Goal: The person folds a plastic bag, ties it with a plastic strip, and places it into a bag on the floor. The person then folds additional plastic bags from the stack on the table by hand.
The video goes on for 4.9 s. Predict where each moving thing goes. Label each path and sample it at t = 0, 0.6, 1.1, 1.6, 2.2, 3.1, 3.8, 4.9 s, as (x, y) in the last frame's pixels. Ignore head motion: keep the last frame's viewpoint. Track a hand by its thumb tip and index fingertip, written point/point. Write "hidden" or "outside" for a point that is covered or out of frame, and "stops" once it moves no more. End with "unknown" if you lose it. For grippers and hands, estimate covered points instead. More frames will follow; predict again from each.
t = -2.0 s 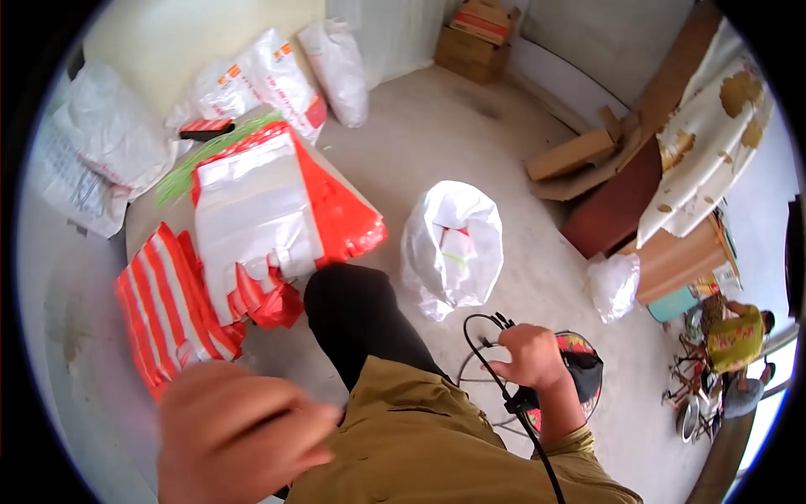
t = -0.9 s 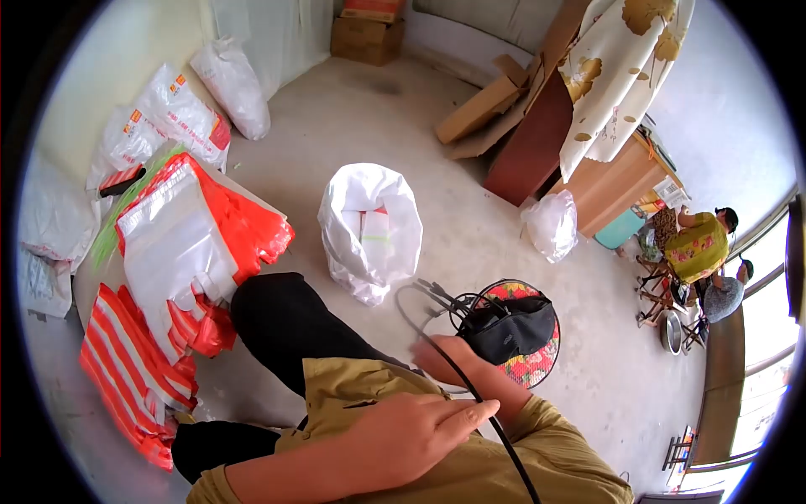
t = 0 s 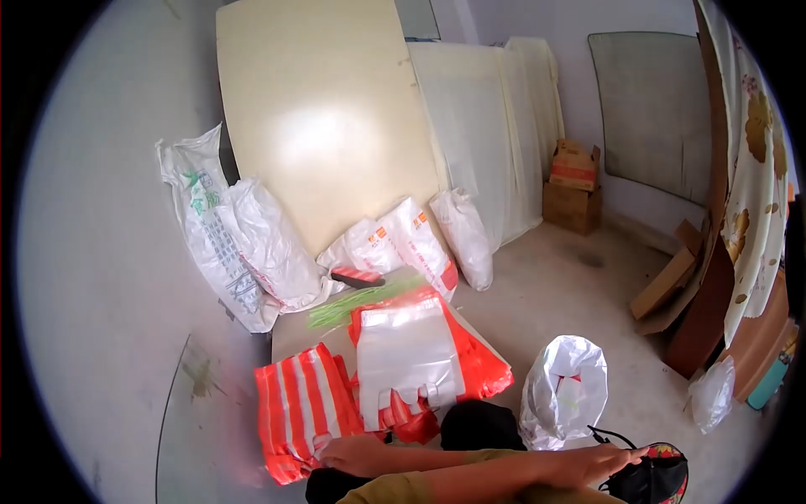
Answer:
left hand: (621, 460)/(639, 449) (383, 420)/(383, 408) (364, 387)/(356, 378) (363, 387)/(352, 375) (357, 389)/(352, 382) (365, 395)/(357, 383) (357, 373)/(369, 375) (395, 383)/(400, 377)
right hand: (343, 466)/(334, 459) (415, 361)/(413, 359) (423, 382)/(416, 375) (418, 388)/(410, 383) (413, 372)/(405, 369) (418, 395)/(410, 388) (418, 397)/(411, 392) (445, 347)/(444, 340)

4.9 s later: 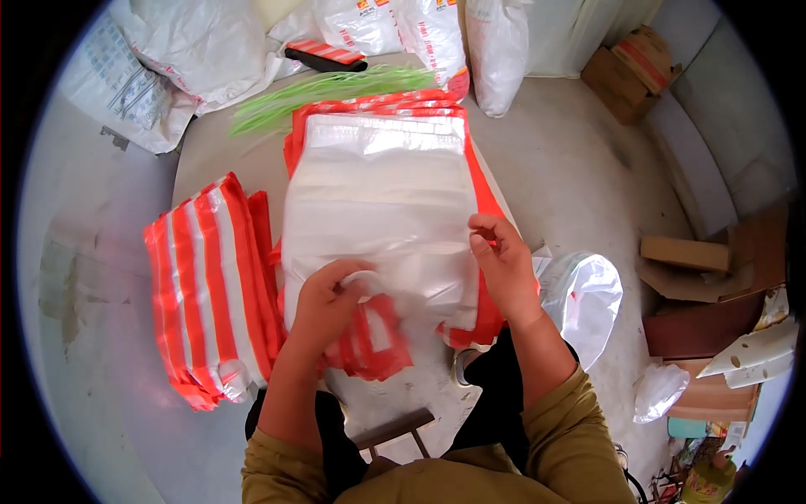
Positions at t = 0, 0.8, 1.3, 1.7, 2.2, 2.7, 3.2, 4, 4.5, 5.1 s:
left hand: (357, 286)/(368, 275) (362, 281)/(371, 272) (366, 309)/(375, 297) (370, 311)/(371, 302) (365, 314)/(372, 305) (368, 293)/(369, 283) (366, 292)/(370, 273) (351, 287)/(363, 272) (353, 316)/(363, 299) (336, 290)/(331, 281)
right hand: (473, 238)/(472, 218) (456, 324)/(439, 308) (435, 302)/(419, 289) (409, 273)/(407, 263) (398, 281)/(393, 267) (405, 318)/(395, 307) (404, 312)/(388, 288) (406, 296)/(389, 277) (422, 309)/(404, 300) (421, 288)/(412, 269)

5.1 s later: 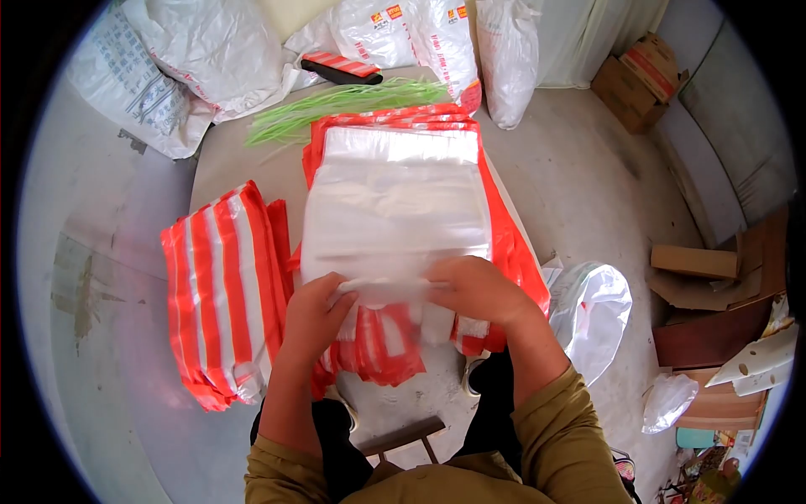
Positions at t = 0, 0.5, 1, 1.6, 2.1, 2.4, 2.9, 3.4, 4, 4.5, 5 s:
left hand: (351, 295)/(347, 286) (350, 280)/(340, 274) (347, 275)/(337, 280) (344, 272)/(334, 286) (333, 275)/(326, 283) (329, 276)/(325, 285) (330, 274)/(327, 281) (325, 269)/(320, 266) (338, 309)/(336, 287) (332, 280)/(328, 267) (330, 268)/(326, 258)
right hand: (433, 295)/(425, 277) (459, 273)/(467, 267) (457, 267)/(461, 256) (463, 275)/(468, 260) (470, 270)/(468, 259) (470, 266)/(473, 259) (469, 275)/(473, 260) (444, 300)/(423, 272) (457, 309)/(441, 295) (477, 267)/(476, 245) (474, 264)/(482, 222)

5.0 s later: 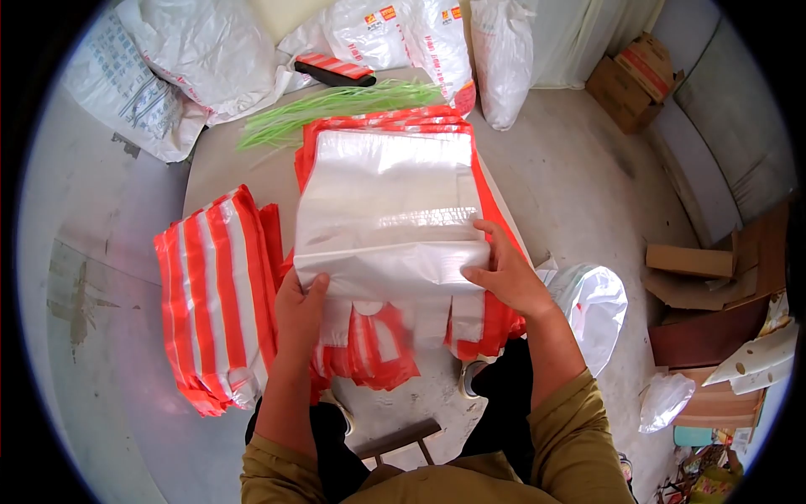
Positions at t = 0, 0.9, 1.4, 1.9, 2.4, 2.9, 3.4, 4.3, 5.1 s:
left hand: (322, 273)/(318, 263) (321, 277)/(302, 261) (319, 275)/(294, 253) (316, 274)/(292, 253) (310, 273)/(291, 258) (394, 314)/(396, 263) (387, 310)/(387, 263) (272, 202)/(269, 170) (284, 152)/(289, 106)
right hand: (467, 268)/(475, 226) (462, 269)/(458, 240) (460, 260)/(457, 234) (460, 265)/(456, 239) (461, 267)/(457, 241) (462, 271)/(459, 245) (393, 310)/(388, 255) (387, 325)/(390, 264) (382, 305)/(390, 272)

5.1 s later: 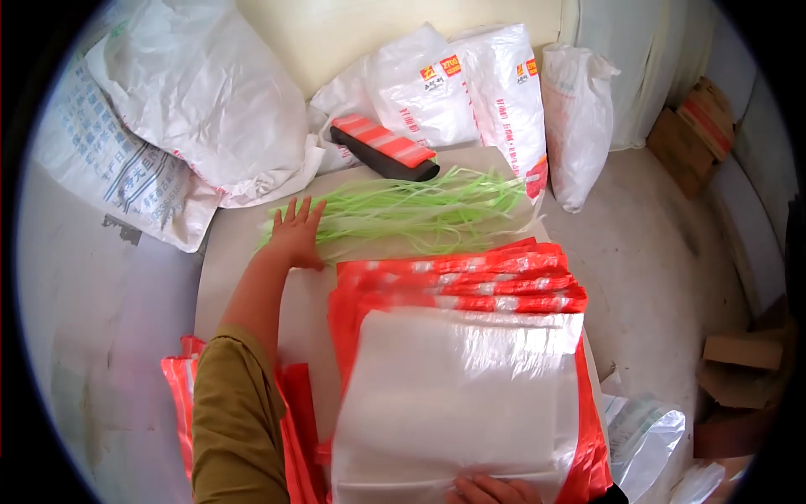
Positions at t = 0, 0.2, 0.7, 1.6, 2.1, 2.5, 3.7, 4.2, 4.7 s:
translucent white plastic bag: (453, 409) (453, 409) (453, 409) (453, 409) (453, 409) (453, 409) (444, 432) (408, 485) (428, 483)
bundle of green plastic strips: (397, 212) (404, 212) (404, 222) (221, 443) (229, 467) stops
left hand: (316, 270)/(321, 201) (321, 254)/(319, 192) (318, 241)/(318, 240) (234, 487)/(222, 479) outside/(235, 486) outside outside outside outside
right hand: outside/(455, 493) outside/(454, 494) outside/(452, 492) outside outside outside outside outside outside

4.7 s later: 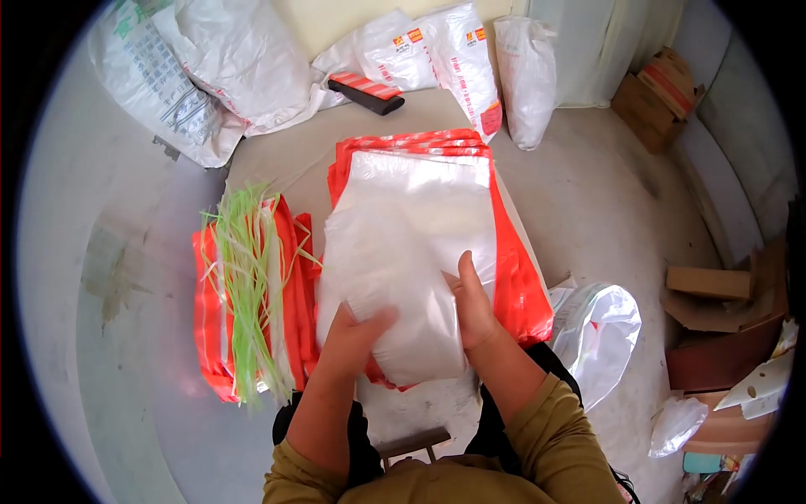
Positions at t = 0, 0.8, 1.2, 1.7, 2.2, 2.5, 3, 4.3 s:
translucent white plastic bag: (393, 287) (377, 275) (402, 282) stops
single green plastic strip: hidden (439, 260) (432, 266) (383, 254) (368, 292) (390, 281) (369, 272) (389, 282)
left hand: (391, 308)/(387, 279) (373, 279)/(367, 256) (401, 286)/(392, 265) (372, 294)/(356, 266) (351, 283)/(359, 268) (373, 290)/(373, 278) (373, 287)/(373, 285) (370, 282)/(365, 282)
right hand: (465, 249)/(407, 262) (459, 261)/(460, 279) (433, 269)/(418, 275) (383, 290)/(368, 281) (376, 295)/(372, 290) (379, 284)/(376, 282) (394, 284)/(383, 267) (386, 286)/(395, 291)

